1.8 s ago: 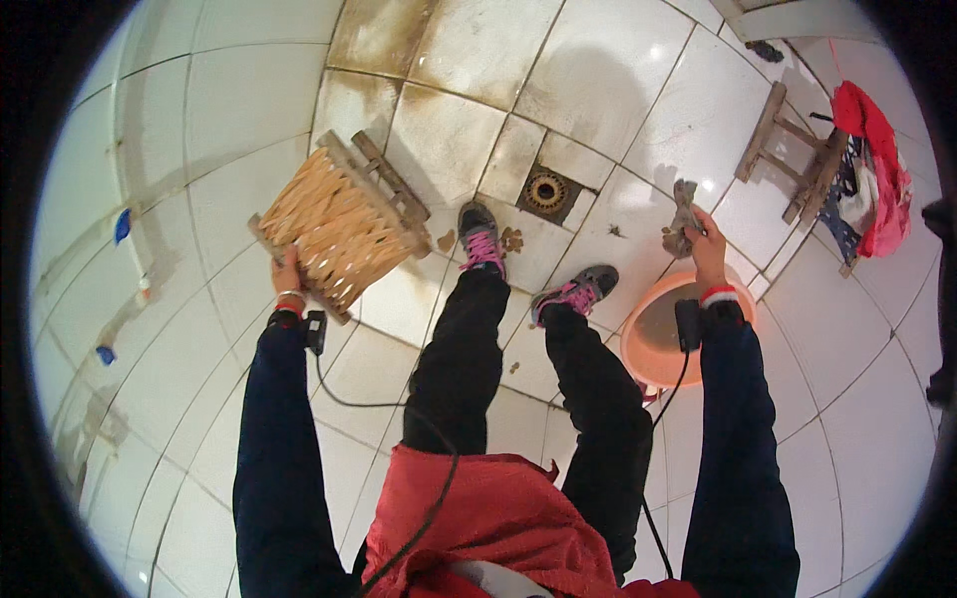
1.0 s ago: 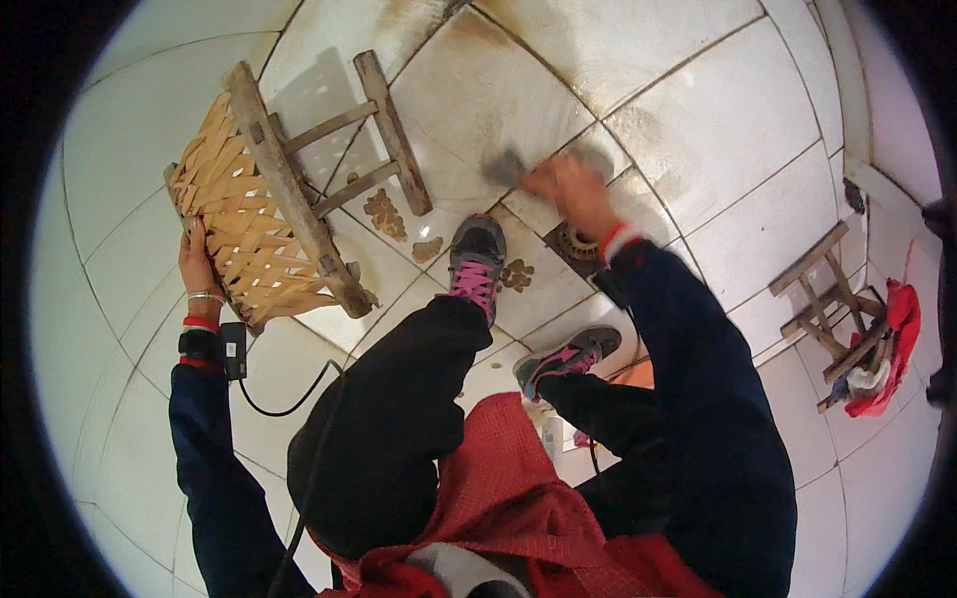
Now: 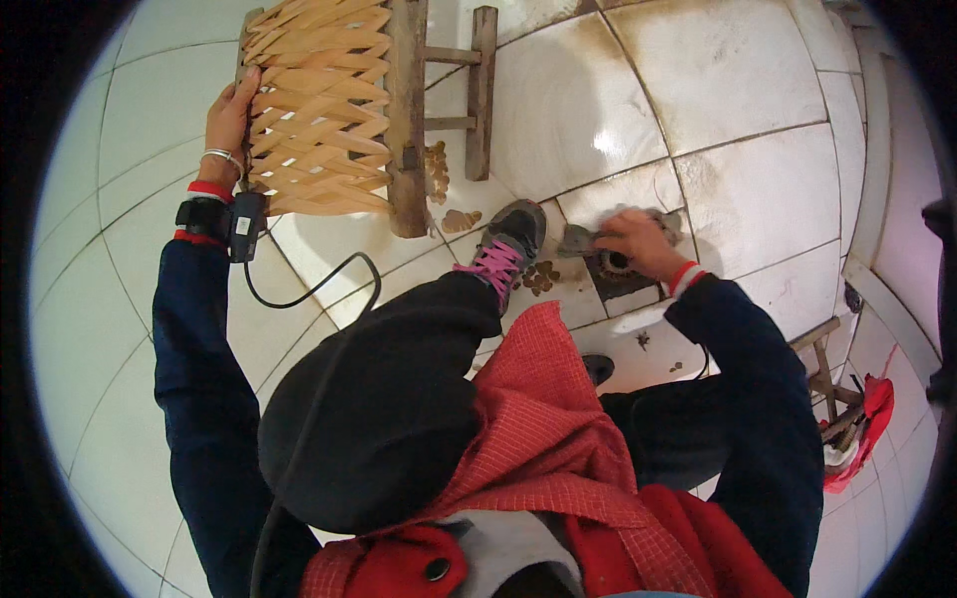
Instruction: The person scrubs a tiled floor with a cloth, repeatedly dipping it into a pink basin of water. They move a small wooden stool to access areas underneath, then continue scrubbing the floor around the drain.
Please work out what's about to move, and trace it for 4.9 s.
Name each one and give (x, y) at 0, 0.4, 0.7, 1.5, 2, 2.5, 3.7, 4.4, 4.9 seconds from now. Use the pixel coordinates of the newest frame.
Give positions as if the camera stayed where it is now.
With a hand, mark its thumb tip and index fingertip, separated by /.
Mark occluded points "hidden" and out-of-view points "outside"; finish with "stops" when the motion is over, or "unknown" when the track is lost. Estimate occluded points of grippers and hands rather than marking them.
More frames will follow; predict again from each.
wooden stool with woven tan seat: (351, 112) (282, 136) (283, 154) (268, 149) (260, 144) (255, 135) (547, 277) stops
grey cleaning cloth: (616, 236) outside (503, 35) (614, 140) (674, 221) (617, 234) (674, 263) (676, 450) (621, 417)
metal-framed frosted door: (906, 239) (906, 239) (906, 239) (906, 239) (906, 239) (906, 239) (906, 239) (906, 239) (904, 263)
left hand: (255, 69)/(263, 76) (197, 154)/(210, 156) (201, 182)/(214, 188) (197, 175)/(213, 181) (194, 171)/(212, 181) (192, 164)/(208, 174) (661, 273)/(667, 256) (687, 390)/(694, 377) unknown
right hand: (618, 241)/(598, 235) (642, 10)/outside (486, 49)/(454, 39) (666, 38)/(649, 15) (667, 239)/(648, 238) (644, 254)/(628, 238) (703, 283)/(721, 258) (662, 474)/(673, 461) (609, 430)/(631, 432)

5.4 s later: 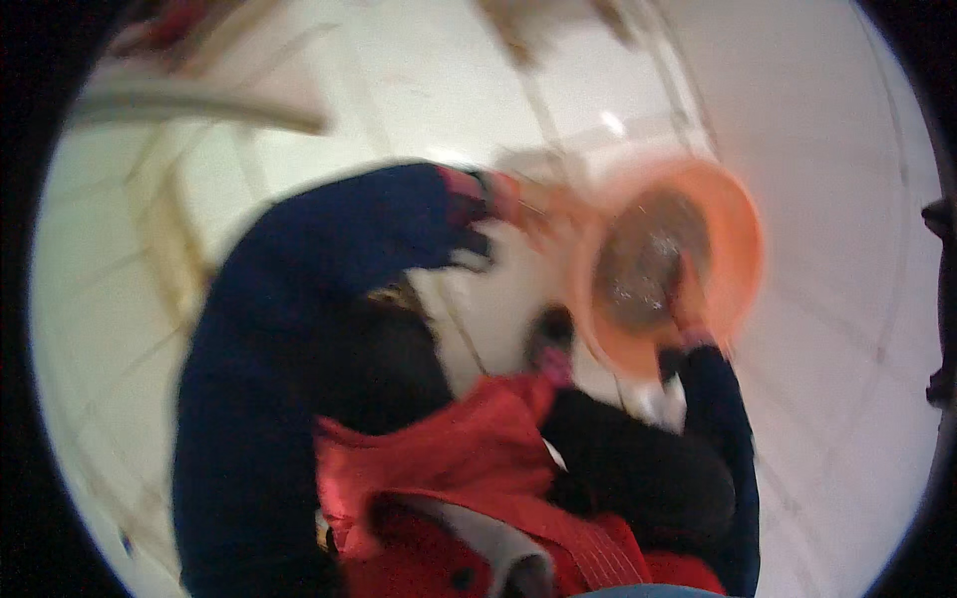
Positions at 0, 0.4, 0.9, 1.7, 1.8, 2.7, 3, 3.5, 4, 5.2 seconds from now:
grey cleaning cloth: (652, 277) (687, 260) (583, 127) (526, 193) (531, 174) (336, 121) (337, 122) (367, 122) (319, 107) (609, 121)
pink plastic basin: (667, 269) (668, 269) (493, 243) (375, 254) (375, 255) (204, 247) (190, 251) (202, 261) (185, 206) (488, 141)
left hand: (567, 249)/(590, 227) (608, 243)/(609, 236) (462, 257)/(474, 241) (340, 260)/(357, 262) (340, 262)/(359, 268) (239, 296)/(246, 290) (231, 301)/(240, 287) (238, 309)/(250, 289) (218, 251)/(233, 234) (422, 196)/(431, 183)
right hand: (676, 268)/(676, 251) (697, 261)/(684, 237) (549, 139)/(538, 107) (477, 183)/(456, 165) (481, 184)/(459, 168) (243, 156)/(241, 156) (246, 157)/(240, 159) (259, 161)/(250, 165) (242, 147)/(228, 154) (588, 89)/(575, 81)

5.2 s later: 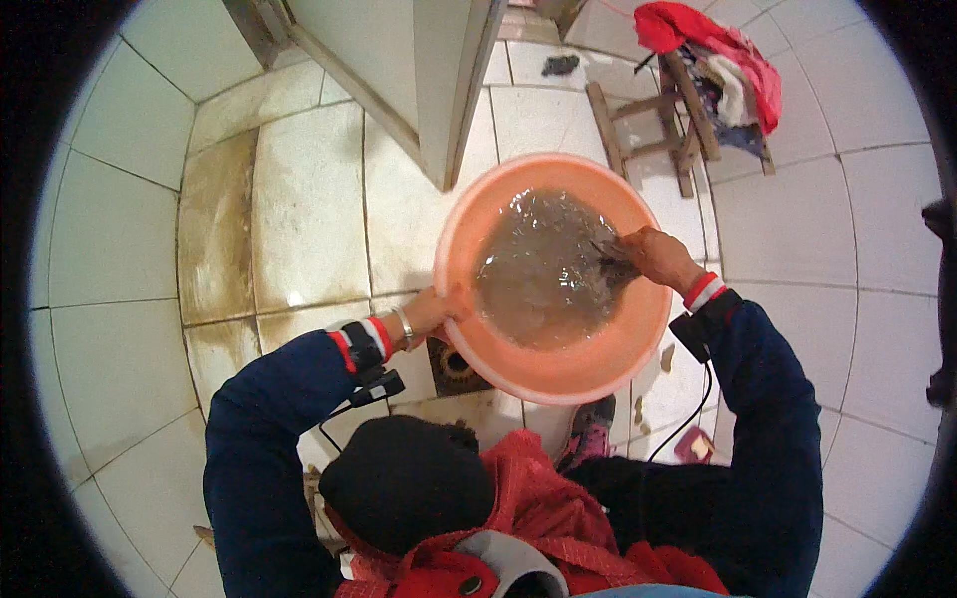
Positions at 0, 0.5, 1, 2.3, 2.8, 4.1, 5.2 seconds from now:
pink plastic basin: (553, 278) (559, 222) stops
dark steel wool scourer: (561, 66) (555, 72) hidden (254, 245) (222, 258) (223, 112) (208, 141)
left hand: (468, 305)/(472, 293) (463, 283)/(448, 265) (272, 370)/(266, 359) (245, 356)/(210, 347) unknown
right hand: (629, 247)/(618, 237) (572, 80)/(557, 62) (566, 95)/(564, 84) (264, 242)/(256, 242) (231, 241)/(222, 245) (219, 124)/(213, 124) (216, 140)/(201, 137)

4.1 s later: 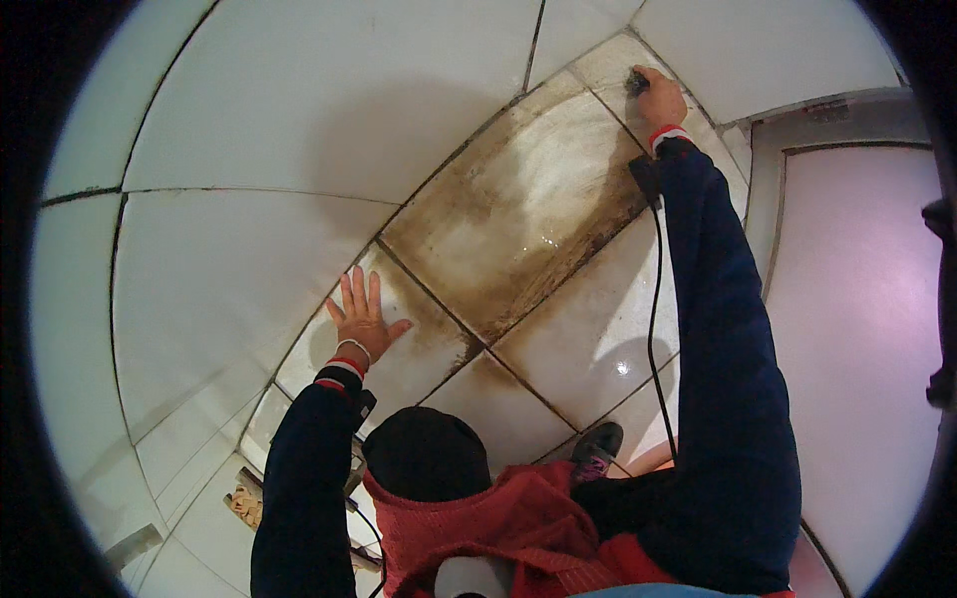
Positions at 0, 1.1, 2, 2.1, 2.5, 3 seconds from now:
dark steel wool scourer: (637, 82) (584, 72) (482, 157) (583, 92) (427, 212) (403, 224)
right hand: (622, 88)/(613, 73) (593, 85)/(584, 59) (504, 153)/(488, 146) (563, 106)/(549, 97) (445, 229)/(424, 215) (423, 232)/(403, 217)

